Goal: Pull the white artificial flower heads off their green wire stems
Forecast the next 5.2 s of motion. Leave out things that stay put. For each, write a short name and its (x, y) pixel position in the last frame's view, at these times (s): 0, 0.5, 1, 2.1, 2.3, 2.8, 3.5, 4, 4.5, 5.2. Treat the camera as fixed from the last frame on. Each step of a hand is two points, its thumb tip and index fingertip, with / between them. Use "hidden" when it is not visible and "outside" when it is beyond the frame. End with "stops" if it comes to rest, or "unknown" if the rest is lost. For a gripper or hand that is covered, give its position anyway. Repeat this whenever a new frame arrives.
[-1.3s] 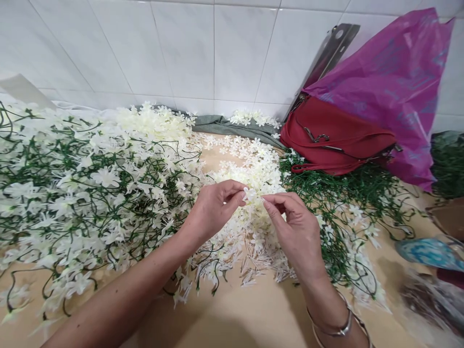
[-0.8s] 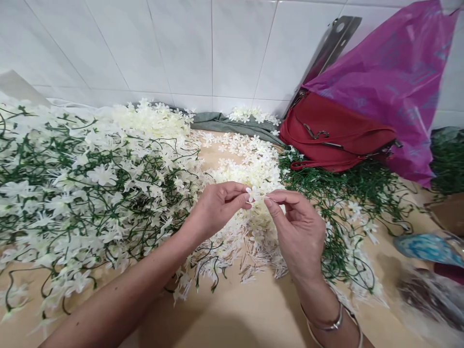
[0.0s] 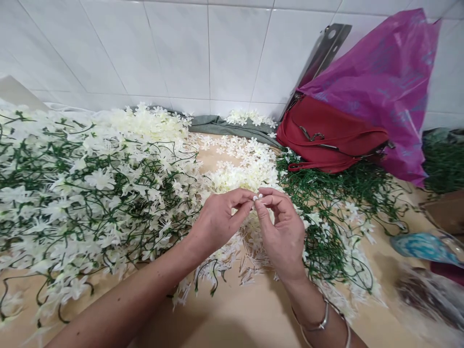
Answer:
green wire stem with white flowers: hidden hidden (213, 213) (235, 196) (236, 194) (252, 196) (258, 209) (256, 219) (250, 218) (251, 221)
small white flower head: (257, 197) (262, 197) (262, 200) (243, 219) (235, 217) (250, 211) (273, 202) (268, 202) (258, 202) (259, 206)
left hand: (252, 203)/(260, 201) (234, 186)/(238, 178) (216, 217)/(214, 217) (242, 188)/(239, 186) (242, 189)/(238, 186) (251, 196)/(253, 194) (255, 201)/(257, 203) (259, 204)/(259, 210) (253, 204)/(253, 211) (253, 206)/(253, 215)
right hand: (259, 202)/(260, 205) (260, 200)/(269, 200) (257, 201)/(259, 202) (243, 216)/(244, 217) (235, 217)/(233, 218) (248, 209)/(243, 213) (272, 201)/(270, 202) (264, 203)/(266, 201) (257, 203)/(259, 203) (257, 206)/(261, 207)

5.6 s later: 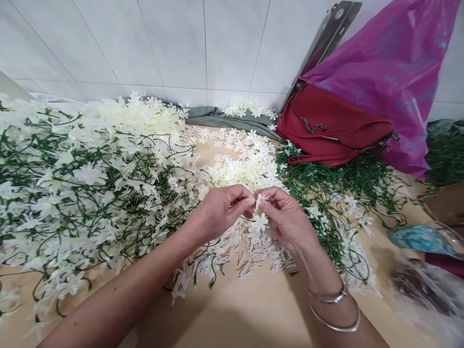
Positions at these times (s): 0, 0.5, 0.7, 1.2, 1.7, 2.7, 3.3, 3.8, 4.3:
small white flower head: (259, 200) (266, 212) hidden hidden hidden hidden hidden hidden hidden
thin green wire stem: hidden hidden hidden hidden hidden hidden (232, 194) (231, 209) (242, 203)
left hand: (254, 201)/(254, 211) (257, 212)/(255, 223) unknown
right hand: (256, 201)/(260, 201) (262, 215)/(266, 209) (269, 200)/(270, 198) (248, 206)/(249, 206) (267, 191)/(260, 188) (267, 192)/(264, 192) (267, 192)/(263, 194) (268, 190)/(268, 190) (267, 189)/(270, 190)

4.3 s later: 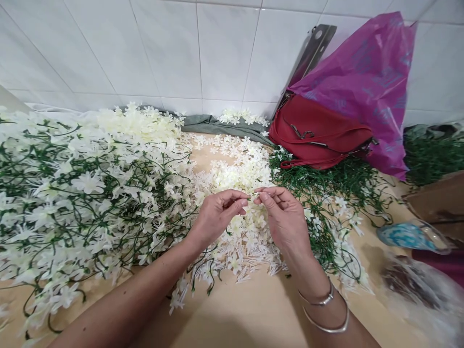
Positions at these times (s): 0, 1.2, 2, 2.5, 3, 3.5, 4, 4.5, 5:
thin green wire stem: (238, 208) hidden (203, 214) (203, 214) hidden hidden hidden hidden hidden
left hand: (249, 203)/(249, 202) (240, 208)/(243, 209) (254, 265)/(259, 272) (253, 235)/(254, 241) (245, 192)/(243, 186) (251, 204)/(249, 204) (246, 215)/(247, 212) (255, 205)/(255, 204) (254, 195)/(257, 190)
right hand: (260, 194)/(263, 194) (290, 185)/(296, 187) (284, 186)/(290, 188) (282, 187)/(287, 188) (267, 194)/(269, 195) (283, 188)/(286, 189) (303, 183)/(301, 176) (291, 180)/(286, 182) (257, 200)/(257, 200)

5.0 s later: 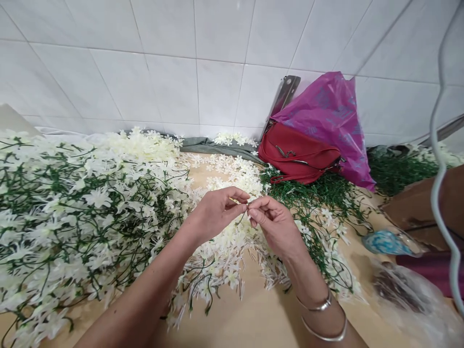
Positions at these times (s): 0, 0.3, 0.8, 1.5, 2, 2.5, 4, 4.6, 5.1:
forked green wire stem: (242, 210) (243, 208) (236, 197) (233, 215) (230, 215) (219, 203) (234, 202) hidden hidden
small white flower head: hidden hidden hidden hidden (256, 201) (258, 200) (250, 201) (270, 197) (255, 200)
left hand: (247, 206)/(250, 202) (244, 209)/(251, 207) (240, 194)/(237, 193) (245, 209)/(245, 211) (243, 203)/(242, 207) (227, 202)/(228, 206) (247, 198)/(238, 199) (249, 217)/(254, 215) (249, 199)/(249, 200)
right hand: (250, 211)/(250, 211) (247, 212)/(248, 214) (258, 203)/(262, 199) (251, 208)/(254, 205) (260, 205)/(267, 203) (260, 202)/(263, 196) (254, 206)/(255, 208) (273, 198)/(274, 199) (262, 202)/(263, 204)

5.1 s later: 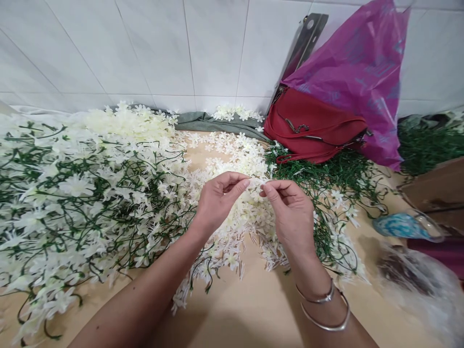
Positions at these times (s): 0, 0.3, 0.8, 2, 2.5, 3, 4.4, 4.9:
forked green wire stem: hidden hidden hidden (219, 199) (224, 202) (228, 203) (233, 206) (236, 207)
small white flower head: (257, 183) (255, 184) (266, 182) (260, 192) (260, 193) (256, 196) (252, 195) (258, 195)
left hand: (251, 182)/(251, 184) (252, 183)/(253, 186) (257, 194)/(264, 185) (218, 199)/(221, 203) (243, 191)/(243, 193) (248, 195)/(248, 198) (250, 196)/(248, 203) (251, 195)/(251, 203)
right hand: (266, 186)/(267, 187) (256, 190)/(257, 193) (259, 189)/(260, 193) (257, 188)/(263, 194) (258, 194)/(260, 195) (255, 197)/(257, 199) (253, 196)/(256, 199) (256, 195)/(257, 195)

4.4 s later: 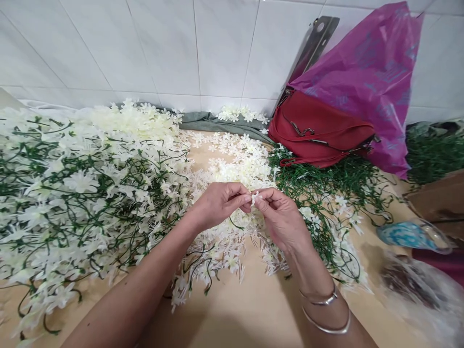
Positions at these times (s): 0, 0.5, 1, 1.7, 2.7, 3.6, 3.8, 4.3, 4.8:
forked green wire stem: (236, 208) (239, 210) (239, 209) (216, 197) (234, 202) (233, 203) (233, 201) (236, 195) (237, 200)
left hand: (253, 199)/(251, 206) (254, 198)/(254, 206) (253, 198)/(253, 205) (219, 181)/(225, 185) (250, 191)/(246, 191) (255, 193)/(248, 193) (252, 190)/(246, 190) (255, 199)/(252, 195) (257, 193)/(246, 198)
right hand: (256, 199)/(258, 203) (259, 198)/(260, 198) (258, 199)/(261, 200) (254, 207)/(254, 209) (249, 200)/(255, 193) (261, 199)/(251, 196) (255, 196)/(257, 189) (254, 195)/(256, 197) (249, 196)/(251, 192)

